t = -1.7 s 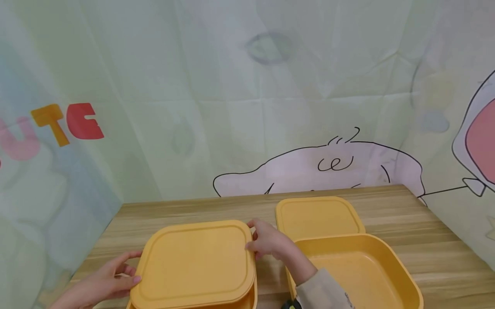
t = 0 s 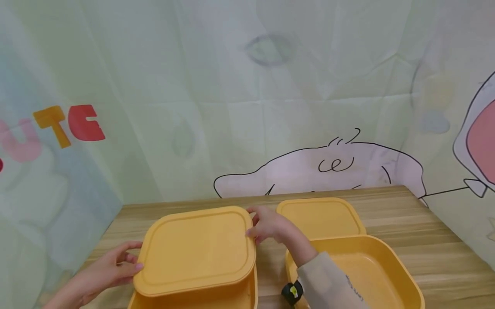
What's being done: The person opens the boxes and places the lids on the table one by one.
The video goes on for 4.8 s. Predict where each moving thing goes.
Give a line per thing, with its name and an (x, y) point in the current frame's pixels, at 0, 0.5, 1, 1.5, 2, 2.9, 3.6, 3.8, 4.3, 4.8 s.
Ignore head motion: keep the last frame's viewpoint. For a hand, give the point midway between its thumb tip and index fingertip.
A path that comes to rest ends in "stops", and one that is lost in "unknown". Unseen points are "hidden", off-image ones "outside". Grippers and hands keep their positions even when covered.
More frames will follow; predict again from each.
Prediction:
yellow plastic lid: (197, 249) (196, 242) (196, 234) (198, 228) (200, 224) (200, 220) (202, 213) (202, 213) (199, 215) (199, 221)
left hand: (137, 253) (137, 247) (139, 239) (142, 235) (144, 232) (145, 230) (148, 227) (149, 225) (147, 228) (150, 232)
right hand: (235, 223) (234, 217) (234, 211) (235, 208) (236, 205) (236, 203) (236, 199) (236, 200) (233, 206) (233, 213)

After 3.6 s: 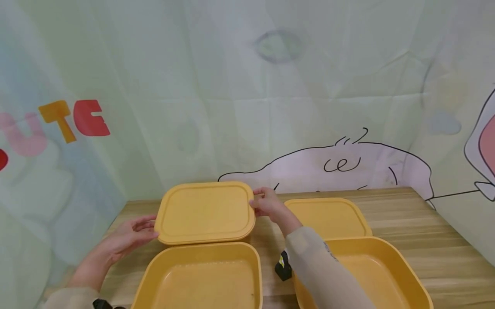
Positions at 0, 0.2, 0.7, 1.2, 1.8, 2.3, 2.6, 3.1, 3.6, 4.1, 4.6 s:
yellow plastic lid: (207, 211) (206, 211) (204, 213) (203, 219) (205, 223) stops
left hand: (152, 224) (153, 222) (151, 225) (154, 230) (156, 234) (156, 235) (156, 236) (156, 235) (157, 236) (156, 236) (152, 234)
right hand: (241, 197) (240, 199) (237, 205) (238, 212) (238, 216) (238, 218) (238, 218) (238, 218) (238, 217) (238, 216) (237, 209)

